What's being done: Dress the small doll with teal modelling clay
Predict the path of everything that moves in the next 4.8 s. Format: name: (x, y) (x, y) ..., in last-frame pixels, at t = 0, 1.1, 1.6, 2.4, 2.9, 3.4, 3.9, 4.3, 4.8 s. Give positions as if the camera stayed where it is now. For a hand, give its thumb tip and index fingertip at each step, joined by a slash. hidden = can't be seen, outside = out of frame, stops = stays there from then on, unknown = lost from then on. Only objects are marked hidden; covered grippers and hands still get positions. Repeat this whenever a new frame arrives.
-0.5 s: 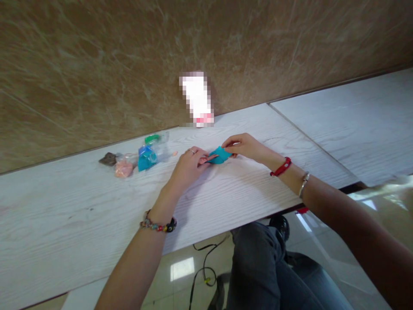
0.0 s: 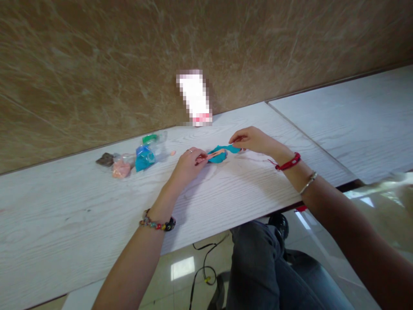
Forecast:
left hand: (207, 160)/(208, 158) (212, 162)/(210, 153) (211, 155)/(210, 150) (206, 158)/(206, 159) stops
right hand: (232, 147)/(229, 146) (226, 147)/(224, 145) (224, 148)/(219, 145) (217, 151)/(213, 149) (223, 153)/(219, 152) (225, 153)/(221, 152) (227, 151)/(221, 146) (227, 146)/(221, 143) (216, 161)/(209, 161)

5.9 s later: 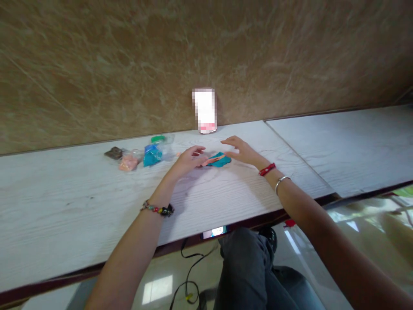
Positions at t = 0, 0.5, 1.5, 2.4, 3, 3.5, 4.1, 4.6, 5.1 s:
small peach doll: (213, 160) (208, 156) (195, 148) (208, 150) (202, 153) stops
flattened teal clay sheet: (219, 160) (217, 158) (203, 161) (208, 163) stops
left hand: (208, 159)/(206, 152) (204, 159)/(203, 156) (197, 146)/(194, 145) (211, 156)/(207, 145) (206, 167)/(208, 150) (204, 168)/(206, 151) (204, 167)/(205, 151) (205, 165)/(205, 156) (206, 166)/(207, 153)
right hand: (225, 154)/(220, 145) (219, 157)/(214, 152) (216, 164)/(213, 165) (222, 164)/(214, 163) (218, 163)/(214, 166) (219, 166)/(216, 167) (217, 164)/(213, 163) (216, 165)/(212, 163) (212, 167)/(211, 167)

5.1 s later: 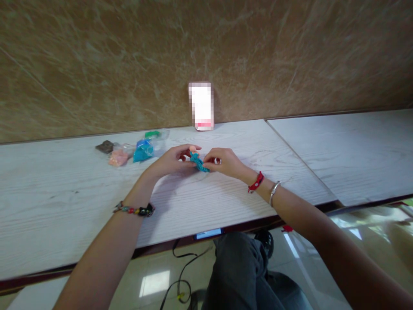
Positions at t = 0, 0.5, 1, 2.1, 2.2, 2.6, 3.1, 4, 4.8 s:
small peach doll: (194, 152) (195, 154) (196, 153) (199, 152) (200, 152) (201, 151) (198, 146) (208, 160) (210, 159)
flattened teal clay sheet: (199, 163) (201, 164) (201, 164) (201, 163) (202, 163) (202, 162) (190, 151) (200, 161) (204, 161)
left hand: (197, 165)/(200, 151) (198, 165)/(202, 152) (198, 165)/(201, 151) (200, 164)/(200, 148) (200, 164)/(201, 148) (199, 163)/(201, 146) (194, 152)/(194, 131) (207, 168)/(207, 143) (207, 163)/(210, 142)
right hand: (203, 166)/(203, 166) (205, 164)/(202, 165) (204, 162)/(203, 163) (203, 161)/(204, 160) (204, 159)/(204, 159) (205, 155)/(206, 158) (206, 146)/(205, 139) (213, 161)/(209, 157) (210, 161)/(210, 159)

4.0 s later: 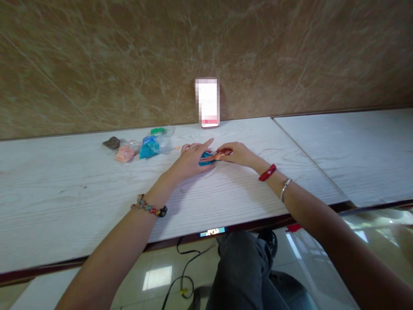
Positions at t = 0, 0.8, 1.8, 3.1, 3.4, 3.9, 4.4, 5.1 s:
small peach doll: (214, 158) (216, 157) (212, 158) (203, 161) stops
left hand: (213, 166)/(214, 140) (213, 160)/(217, 139) (208, 163)/(210, 140) (188, 163)/(192, 158) (190, 156)/(192, 158) (191, 148)/(192, 151) (193, 145)/(195, 147) (200, 158)/(201, 143)
right hand: (219, 158)/(215, 154) (217, 158)/(216, 156) (212, 165)/(207, 156) (209, 159)/(204, 158) (211, 159)/(204, 158) (210, 159)/(203, 158) (204, 158)/(205, 159) (208, 151)/(210, 160)

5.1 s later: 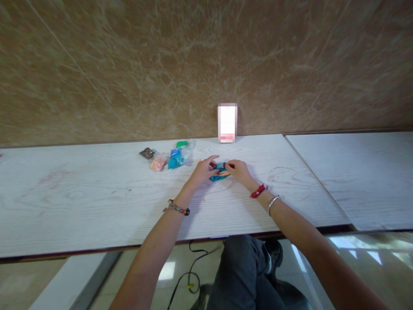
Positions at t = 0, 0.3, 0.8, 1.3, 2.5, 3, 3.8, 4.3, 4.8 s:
left hand: (218, 171)/(219, 157) (216, 171)/(217, 155) (216, 173)/(218, 157) (215, 172)/(218, 158) (200, 169)/(207, 167) (218, 173)/(219, 169) (218, 172)/(218, 171) (215, 169)/(217, 171) (211, 162)/(213, 165)
right hand: (226, 165)/(226, 172) (223, 170)/(223, 173) (222, 172)/(220, 173) (222, 171)/(220, 172) (221, 173)/(218, 166) (222, 173)/(217, 170) (219, 171)/(217, 172) (218, 170)/(217, 172) (221, 166)/(220, 169)

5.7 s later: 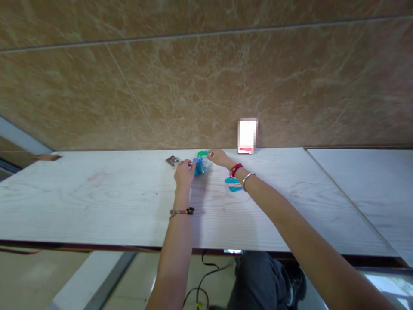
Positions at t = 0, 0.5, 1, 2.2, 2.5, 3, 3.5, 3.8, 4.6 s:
small strip of teal clay: hidden hidden hidden hidden hidden (214, 164) (266, 164) (264, 168) (264, 185)
left hand: (194, 162)/(193, 164) (199, 173)/(200, 167) (199, 171)/(200, 168) (198, 168)/(200, 166) (198, 168)/(199, 166) (195, 166)/(196, 165) (212, 164)/(214, 158) (229, 171)/(233, 169) (228, 165)/(234, 166)
right hand: (209, 158)/(206, 156) (207, 167)/(202, 166) (207, 169)/(206, 170) (203, 171)/(206, 171) (205, 172)/(207, 174) (220, 165)/(222, 168) (267, 166)/(263, 160) (264, 169)/(260, 164) (266, 189)/(262, 185)

